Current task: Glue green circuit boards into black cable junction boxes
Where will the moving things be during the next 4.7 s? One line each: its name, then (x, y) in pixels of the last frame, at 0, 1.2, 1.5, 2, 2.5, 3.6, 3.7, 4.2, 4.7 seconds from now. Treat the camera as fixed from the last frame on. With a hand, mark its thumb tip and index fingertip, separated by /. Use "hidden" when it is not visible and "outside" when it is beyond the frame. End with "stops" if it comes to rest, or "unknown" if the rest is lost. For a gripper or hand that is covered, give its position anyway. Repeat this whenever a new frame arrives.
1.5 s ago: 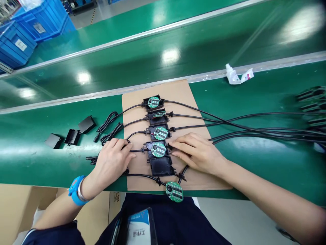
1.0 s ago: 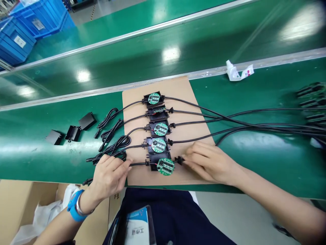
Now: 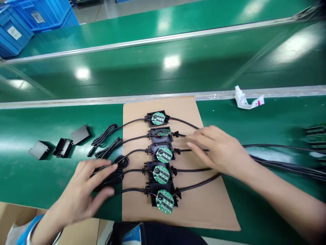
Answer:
white glue tube: (248, 101) (214, 114) (197, 120) (169, 167) (155, 138) (167, 132) (176, 121) (158, 112) (157, 114)
left hand: (109, 181)/(115, 163) (137, 148)/(142, 140) (195, 134)/(183, 133) (172, 173)/(162, 167) (157, 143)/(153, 149) (167, 151)/(164, 157) (163, 151)/(164, 147) (159, 151)/(159, 135) (159, 153)/(160, 135)

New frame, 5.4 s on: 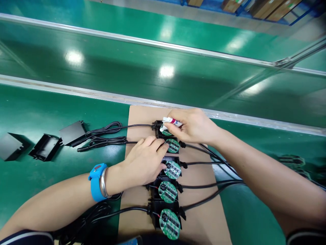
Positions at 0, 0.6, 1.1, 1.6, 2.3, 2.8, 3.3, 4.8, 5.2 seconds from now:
white glue tube: (171, 123) (182, 125) (182, 119) (186, 130) (179, 135) (187, 139) (187, 136) (183, 167) (188, 168)
left hand: (166, 164)/(169, 146) (165, 164)/(168, 145) (170, 167)/(173, 154) (165, 173)/(175, 161) (162, 172)/(174, 162) (163, 172)/(174, 162) (164, 172)/(175, 160) (146, 186)/(154, 171) (146, 184)/(152, 173)
right hand: (166, 123)/(172, 127) (177, 125)/(182, 130) (176, 120)/(181, 124) (178, 130)/(187, 134) (174, 137)/(185, 140) (181, 141)/(188, 144) (182, 136)/(189, 140) (173, 171)/(179, 171) (175, 170)/(186, 173)

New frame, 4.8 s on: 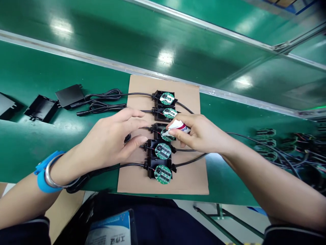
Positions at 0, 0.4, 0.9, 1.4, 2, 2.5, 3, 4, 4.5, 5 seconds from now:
white glue tube: (177, 127) (181, 127) (190, 129) (183, 122) (186, 145) (164, 149) (174, 151) (183, 148) (164, 172) (172, 173)
left hand: (145, 136)/(152, 126) (145, 135)/(149, 129) (144, 136)/(148, 128) (143, 138)/(147, 131) (149, 200)/(155, 185) (157, 191)/(163, 183) (156, 191)/(163, 185) (158, 199)/(170, 194) stops
right hand: (168, 131)/(173, 132) (170, 129)/(179, 133) (179, 132)/(185, 136) (173, 125)/(184, 129) (174, 146)/(177, 148) (158, 150)/(166, 151) (166, 152)/(173, 154) (171, 146)/(180, 150) (158, 169)/(160, 169) (164, 169)/(167, 170)

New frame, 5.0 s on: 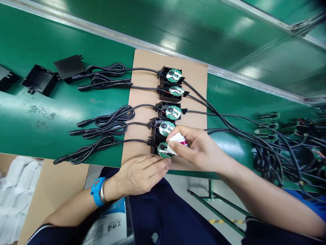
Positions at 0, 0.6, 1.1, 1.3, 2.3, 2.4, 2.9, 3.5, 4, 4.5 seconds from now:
white glue tube: (177, 142) (184, 140) (176, 137) (176, 137) (256, 65) (246, 69) (245, 73) (250, 81) stops
round green circuit board with cables: (165, 150) (165, 150) (165, 150) (165, 150) (165, 150) (165, 150) (165, 150) (165, 147) (173, 145) (165, 142)
left hand: (160, 171)/(169, 168) (161, 171)/(169, 168) (161, 171)/(168, 168) (161, 171)/(168, 168) (153, 165)/(166, 165) (152, 164)/(166, 164) (153, 164)/(169, 166) (144, 141)/(145, 139) (153, 147)/(151, 148) (150, 146)/(148, 148)
right hand: (167, 143)/(170, 145) (175, 141)/(177, 143) (169, 140)/(168, 139) (169, 139)/(169, 138) (251, 69)/(247, 64) (240, 74)/(238, 67) (236, 81)/(241, 70) (182, 143)/(180, 141) (194, 160)/(185, 157) (175, 153)/(165, 144)

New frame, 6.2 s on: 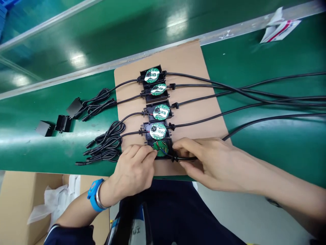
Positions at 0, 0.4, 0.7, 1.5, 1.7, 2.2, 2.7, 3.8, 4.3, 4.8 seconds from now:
left hand: (152, 161)/(160, 153) (153, 158)/(164, 153) (154, 159)/(169, 148) (133, 132)/(134, 133) (131, 137)/(134, 136) (138, 133)/(137, 139) (138, 135)/(141, 135) (147, 136)/(154, 130) (151, 139)/(160, 135) (153, 140)/(163, 133)
right hand: (186, 158)/(177, 152) (179, 147)/(183, 156) (183, 150)/(185, 155) (177, 125)/(176, 125) (188, 132)/(182, 132) (188, 127)/(178, 133) (166, 134)/(157, 129) (172, 137)/(160, 127) (174, 129)/(176, 135) (177, 130)/(175, 136)

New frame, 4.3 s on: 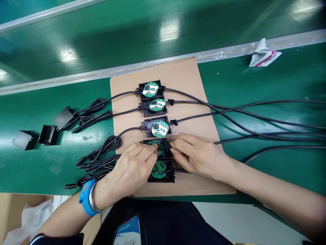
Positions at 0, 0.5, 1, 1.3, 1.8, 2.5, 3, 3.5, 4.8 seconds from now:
left hand: (151, 159)/(159, 153) (153, 159)/(162, 150) (150, 159)/(165, 149) (136, 153)/(139, 150) (136, 148)/(139, 143) (140, 133)/(140, 134) (141, 132)/(139, 133) (138, 132)/(142, 135) (141, 143)/(147, 128)
right hand: (175, 148)/(176, 154) (177, 148)/(174, 154) (175, 149)/(172, 153) (154, 165)/(150, 150) (160, 160)/(153, 149) (191, 130)/(175, 130) unknown

